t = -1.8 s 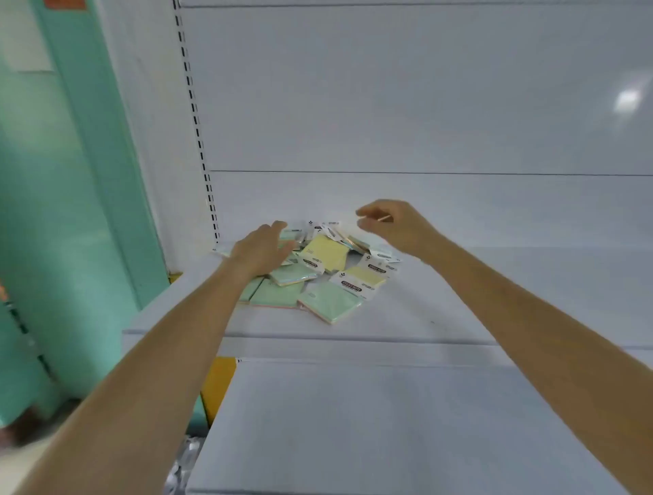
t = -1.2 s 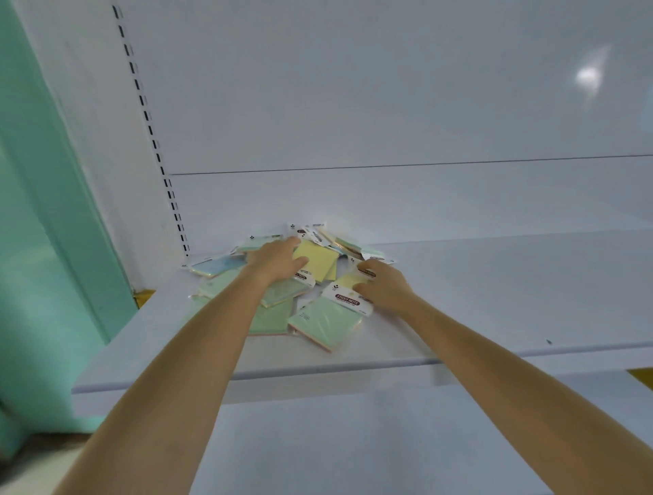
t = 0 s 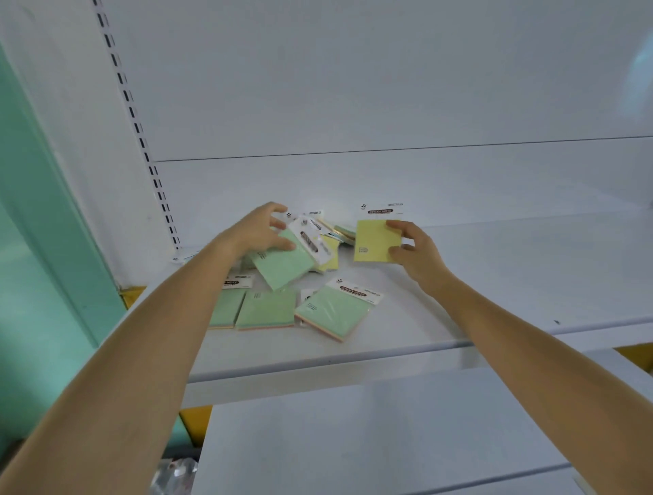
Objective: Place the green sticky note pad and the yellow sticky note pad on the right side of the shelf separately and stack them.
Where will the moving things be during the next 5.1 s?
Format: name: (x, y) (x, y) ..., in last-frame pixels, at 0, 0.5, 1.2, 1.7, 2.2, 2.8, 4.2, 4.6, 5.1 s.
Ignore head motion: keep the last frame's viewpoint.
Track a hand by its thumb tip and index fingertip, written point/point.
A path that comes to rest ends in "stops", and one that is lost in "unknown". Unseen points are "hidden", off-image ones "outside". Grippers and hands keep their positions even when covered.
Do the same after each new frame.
yellow sticky note pad: (377, 237) (489, 224) outside outside outside outside hidden hidden hidden
green sticky note pad: (289, 259) (429, 209) (633, 208) (644, 212) (650, 220) outside hidden hidden hidden
left hand: (294, 247)/(286, 212) (404, 196)/(404, 194) (594, 214)/(576, 197) (603, 216)/(606, 207) (627, 228)/(603, 222) (632, 229)/(611, 219) (326, 268)/(302, 252) (322, 254)/(300, 226) (319, 254)/(297, 219)
right hand: (395, 251)/(386, 224) (517, 239)/(505, 211) outside outside outside outside (403, 239)/(386, 228) (368, 228)/(336, 221) (375, 234)/(351, 237)

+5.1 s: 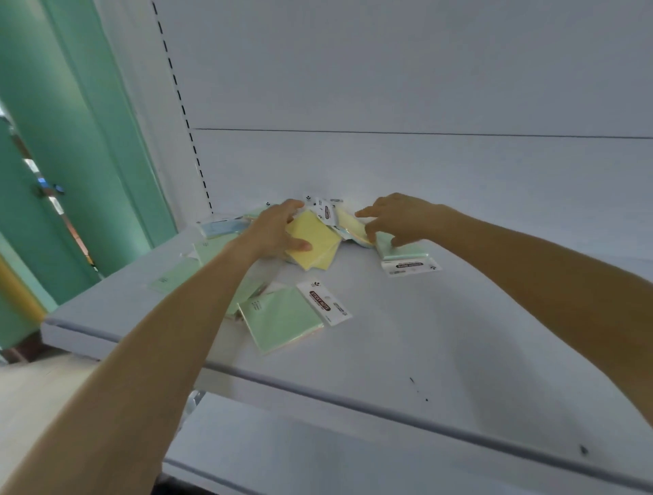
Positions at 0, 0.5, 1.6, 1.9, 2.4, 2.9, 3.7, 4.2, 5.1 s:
yellow sticky note pad: (313, 237) (310, 241) (397, 222) (560, 250) outside outside outside outside outside
green sticky note pad: (404, 252) (415, 254) (537, 269) outside outside outside outside stops
left hand: (310, 248)/(301, 204) (308, 248)/(296, 208) (377, 227)/(388, 201) (520, 250)/(532, 222) outside outside outside outside outside
right hand: (395, 238)/(367, 235) (423, 259)/(431, 250) (581, 280)/(564, 242) outside outside outside outside outside outside

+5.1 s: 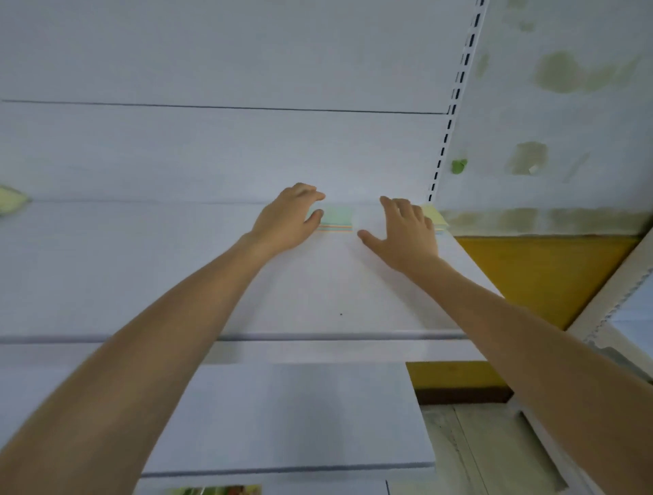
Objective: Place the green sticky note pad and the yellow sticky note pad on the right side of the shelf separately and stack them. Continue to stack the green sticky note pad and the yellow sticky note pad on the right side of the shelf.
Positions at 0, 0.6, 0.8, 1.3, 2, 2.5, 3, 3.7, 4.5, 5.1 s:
green sticky note pad: outside outside outside outside outside outside outside outside (309, 200) (338, 207)
yellow sticky note pad: outside outside outside outside outside outside outside (91, 218) (415, 217) (439, 190)
left hand: (320, 207)/(322, 190) outside outside outside outside outside outside outside (288, 196)/(296, 184) (313, 201)/(317, 195)
right hand: (362, 229)/(384, 195) outside/(20, 231) outside outside outside/(0, 206) (5, 202)/outside outside (131, 227)/(131, 197) (443, 235)/(446, 204) (462, 206)/(464, 186)

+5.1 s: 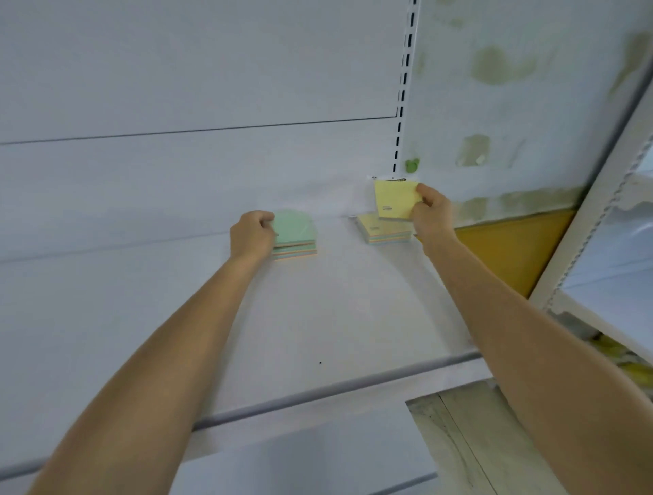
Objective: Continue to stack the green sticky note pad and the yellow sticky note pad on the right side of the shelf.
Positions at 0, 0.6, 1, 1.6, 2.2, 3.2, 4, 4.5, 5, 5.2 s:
green sticky note pad: (293, 228) (295, 233) (296, 232) (282, 238) stops
yellow sticky note pad: (397, 198) (379, 221) stops
green sticky note pad: outside outside outside outside outside outside outside outside outside (108, 279)
yellow sticky note pad: outside outside outside outside outside outside outside outside (98, 306) (224, 300)
left hand: (264, 226)/(268, 218) (275, 234)/(272, 225) (286, 237)/(276, 224) (201, 227)/(186, 214) outside outside outside outside outside (101, 278)/(120, 241)
right hand: (421, 211)/(420, 189) (398, 220)/(397, 211) (382, 229)/(393, 215) (289, 235)/(286, 206) outside outside outside outside (182, 314)/(173, 261) (291, 309)/(278, 255)

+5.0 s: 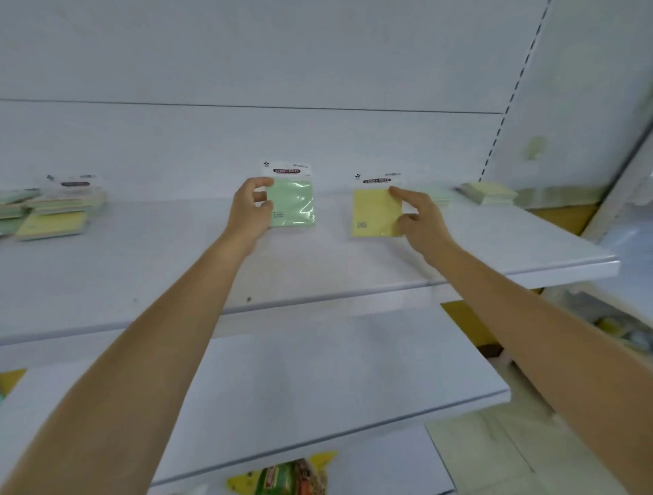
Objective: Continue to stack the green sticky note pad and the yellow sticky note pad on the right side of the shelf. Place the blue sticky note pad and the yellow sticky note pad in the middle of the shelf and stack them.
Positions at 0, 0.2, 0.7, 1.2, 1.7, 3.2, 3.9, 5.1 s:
green sticky note pad: (290, 199) (379, 194) (436, 171) (438, 178) (440, 183) (425, 187) stops
yellow sticky note pad: (377, 209) (448, 212) (513, 196) (509, 168) (493, 174) (485, 181) stops
left hand: (271, 205)/(280, 182) (351, 200)/(358, 177) (406, 177)/(407, 163) (412, 178)/(409, 171) (427, 184)/(409, 180) (234, 211)/(217, 200) (24, 231)/(14, 213) (74, 162)/(64, 162)
right hand: (413, 223)/(400, 191) (480, 225)/(465, 192) (539, 209)/(525, 181) (531, 177)/(521, 156) (515, 178)/(503, 161) (300, 225)/(285, 212) (105, 208)/(108, 199) (85, 170)/(86, 152)

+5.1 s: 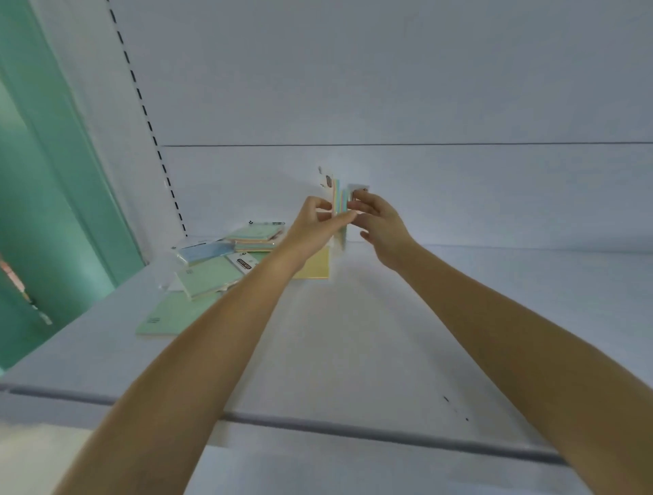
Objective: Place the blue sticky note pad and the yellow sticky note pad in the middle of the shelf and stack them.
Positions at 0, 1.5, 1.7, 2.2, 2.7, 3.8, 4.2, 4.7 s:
blue sticky note pad: (337, 211) (465, 280) (505, 279) (643, 258) outside (631, 261) (622, 267) (637, 274)
yellow sticky note pad: (347, 212) (566, 295) (630, 304) outside outside outside stops
left hand: (354, 210)/(336, 207) (461, 283)/(434, 241) (502, 283)/(486, 245) (625, 259)/(618, 223) outside (624, 261)/(598, 240) (619, 272)/(588, 255) (623, 280)/(603, 277)
right hand: (351, 214)/(349, 195) (581, 305)/(562, 264) (635, 317)/(613, 276) outside outside outside outside outside

